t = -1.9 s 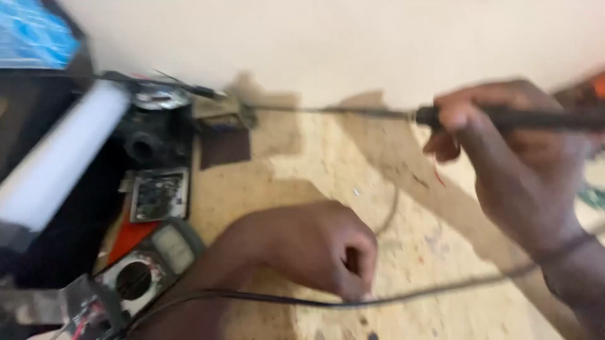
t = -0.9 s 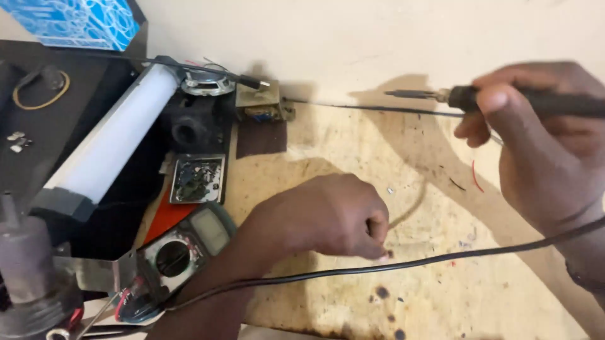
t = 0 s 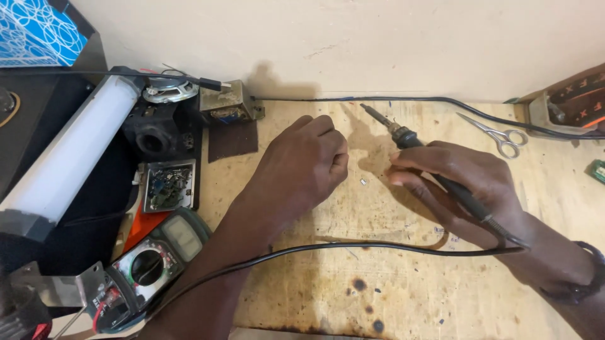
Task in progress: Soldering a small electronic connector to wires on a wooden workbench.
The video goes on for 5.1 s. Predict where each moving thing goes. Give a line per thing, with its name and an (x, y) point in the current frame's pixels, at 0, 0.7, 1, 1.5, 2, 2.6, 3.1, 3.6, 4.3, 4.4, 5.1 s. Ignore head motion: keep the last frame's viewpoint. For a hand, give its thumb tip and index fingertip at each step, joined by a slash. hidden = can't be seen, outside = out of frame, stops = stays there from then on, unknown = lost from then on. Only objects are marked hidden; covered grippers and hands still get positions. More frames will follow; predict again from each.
black soldering iron: (421, 154) (435, 148) (438, 147) (427, 139) (428, 136) (426, 136) (388, 148) (389, 146) (403, 140) stops
short thin bare wire: hidden hidden (394, 175) (393, 159) (392, 144) (371, 164) (349, 164) (343, 174) (359, 170) (360, 170) (368, 177)
left hand: (338, 157)/(332, 166) (344, 159)/(337, 167) (343, 157)/(339, 157) (362, 178)/(371, 176) (381, 145)/(383, 147) (366, 157)/(364, 156) (346, 158)/(342, 167) (338, 173)/(328, 188) (351, 169)/(353, 171) (357, 171)/(355, 174) (364, 175)/(360, 177)
right hand: (391, 188)/(395, 164) (406, 177)/(406, 159) (410, 176)/(410, 158) (403, 169)/(402, 149) (398, 165)/(405, 146) (398, 168)/(400, 139) (375, 193)/(360, 156) (372, 195)/(366, 154) (385, 171)/(383, 141) (379, 178)/(385, 139) (374, 187)/(383, 137)

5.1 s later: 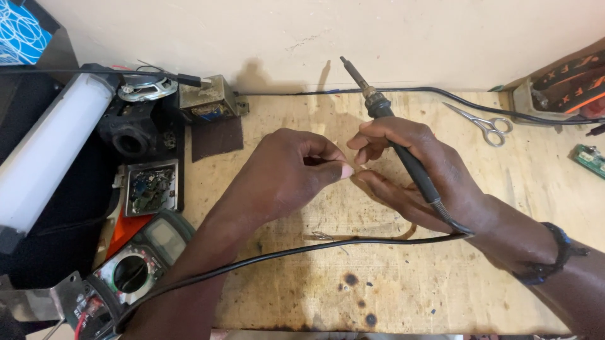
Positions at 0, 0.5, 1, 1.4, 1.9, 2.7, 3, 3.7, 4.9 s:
black soldering iron: (391, 127) (386, 130) (376, 129) (373, 129) (371, 134) (378, 131) (378, 132) (384, 125) (472, 108)
left hand: (351, 167)/(347, 170) (343, 171)/(348, 173) (337, 176)/(331, 183) (335, 174)/(332, 182) (336, 176)/(332, 180) (341, 177)/(339, 171) (342, 171)/(339, 163) (343, 175)/(342, 169) (339, 170)/(336, 186)
right hand: (361, 179)/(368, 127) (359, 176)/(363, 131) (354, 184)/(352, 129) (359, 178)/(351, 130) (362, 178)/(350, 137) (362, 176)/(357, 132) (362, 177)/(357, 135) (367, 166)/(362, 127) (522, 113)/(465, 99)

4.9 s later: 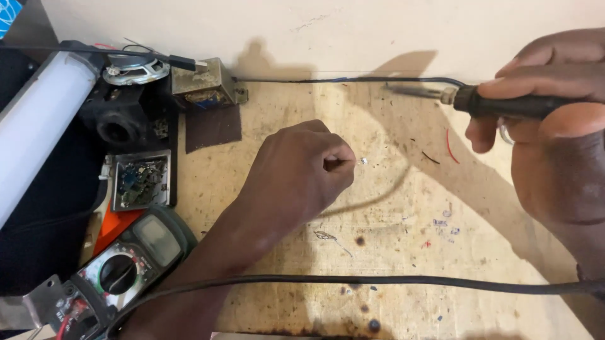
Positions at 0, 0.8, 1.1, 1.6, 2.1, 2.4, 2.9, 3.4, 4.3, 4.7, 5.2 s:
black soldering iron: (501, 104) (485, 142) (478, 151) (474, 153) (469, 153) (466, 155) (467, 148) (463, 149) stops
left hand: (344, 167)/(341, 185) (349, 166)/(341, 182) (349, 165)/(346, 175) (351, 166)/(347, 174) (350, 167)/(345, 177) (351, 167)/(345, 176) stops
right hand: (567, 112)/(492, 93) (440, 144)/(467, 131) (431, 153)/(454, 137) (422, 153)/(451, 136) (417, 155)/(443, 140) (418, 157)/(444, 140) (420, 148)/(447, 133) (416, 147)/(441, 133) (414, 148)/(438, 139) (410, 149)/(436, 142) (418, 150)/(443, 138)

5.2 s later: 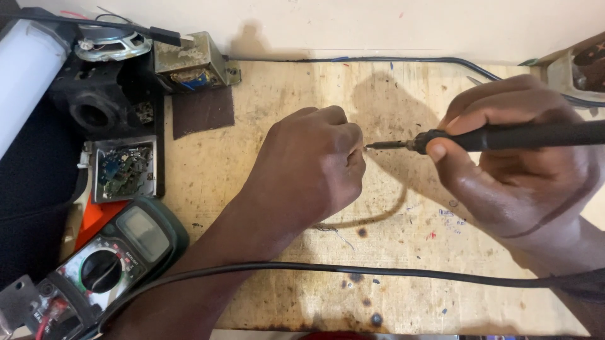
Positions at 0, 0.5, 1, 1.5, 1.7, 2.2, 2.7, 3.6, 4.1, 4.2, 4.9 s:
black soldering iron: (484, 139) (493, 137) (485, 143) (487, 140) (495, 133) (440, 123) (409, 133) (408, 134) (451, 115) (478, 110) (511, 120)
left hand: (357, 156)/(350, 161) (351, 154)/(346, 166) (358, 154)/(351, 163) (352, 155)/(347, 162) (350, 156)/(347, 171) (364, 159)/(367, 160) (365, 147)/(364, 150) (358, 164)/(364, 153) (345, 153)/(349, 163) (346, 155)/(348, 163) (346, 158)/(341, 170)
right hand: (431, 136)/(459, 122) (437, 140)/(463, 125) (427, 142)/(456, 127) (430, 140)/(463, 126) (433, 134)/(475, 117) (414, 161)/(408, 132) (376, 161)/(374, 142) (381, 160)/(372, 145) (445, 164)/(419, 128) (485, 158)/(438, 109) (462, 127)/(475, 98)

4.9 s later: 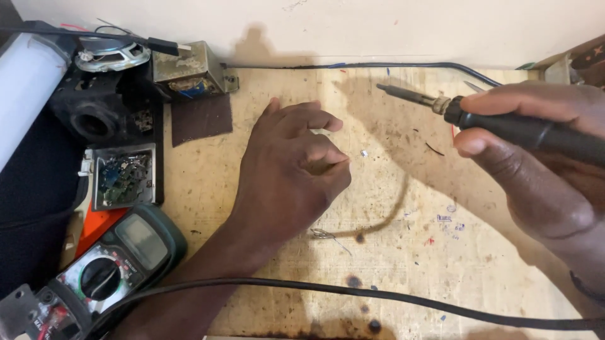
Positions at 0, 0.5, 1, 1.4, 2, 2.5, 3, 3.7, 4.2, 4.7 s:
black soldering iron: (506, 127) (495, 129) (487, 142) (478, 146) (470, 153) (466, 155) (464, 160) (462, 163) (471, 161) (465, 164)
right hand: (457, 135)/(469, 105) (454, 136)/(473, 110) (453, 155)/(470, 126) (440, 156)/(443, 136) (429, 161)/(441, 136) (428, 164)/(435, 138) (424, 167)/(432, 149) (422, 169)/(432, 147) (431, 169)/(433, 155) (424, 168)/(433, 149)

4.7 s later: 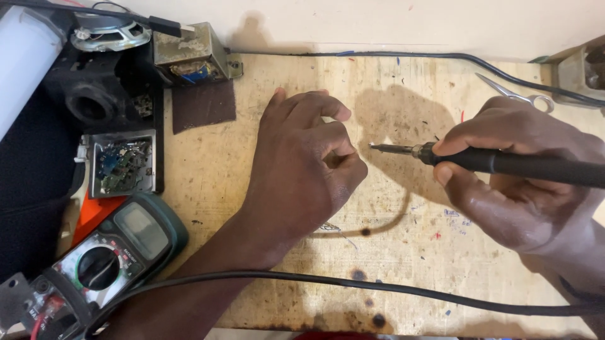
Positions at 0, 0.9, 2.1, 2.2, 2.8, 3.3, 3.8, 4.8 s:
black soldering iron: (480, 160) (494, 106) (526, 116) (535, 115) (537, 135) (550, 137) (488, 121) (433, 125)
tiny silver connector: (372, 144) (410, 141) (440, 151) (439, 154) (438, 167) (443, 169) (421, 153) (396, 154)
short thin bare wire: (363, 148) (396, 144) (418, 154) (416, 155) (430, 168) (436, 170) (403, 153) hidden
left hand: (352, 160)/(340, 173) (370, 146)/(379, 144) (396, 156)/(401, 158) (398, 155)/(399, 148) (433, 176)/(431, 160) (431, 174)/(437, 160) (368, 113)/(375, 109) (327, 147)/(323, 154)
right hand: (437, 163)/(447, 144) (414, 172)/(449, 110) (435, 165)/(489, 118) (436, 168)/(489, 119) (446, 185)/(472, 154) (454, 186)/(481, 151) (424, 170)/(442, 124) (403, 167)/(392, 136)

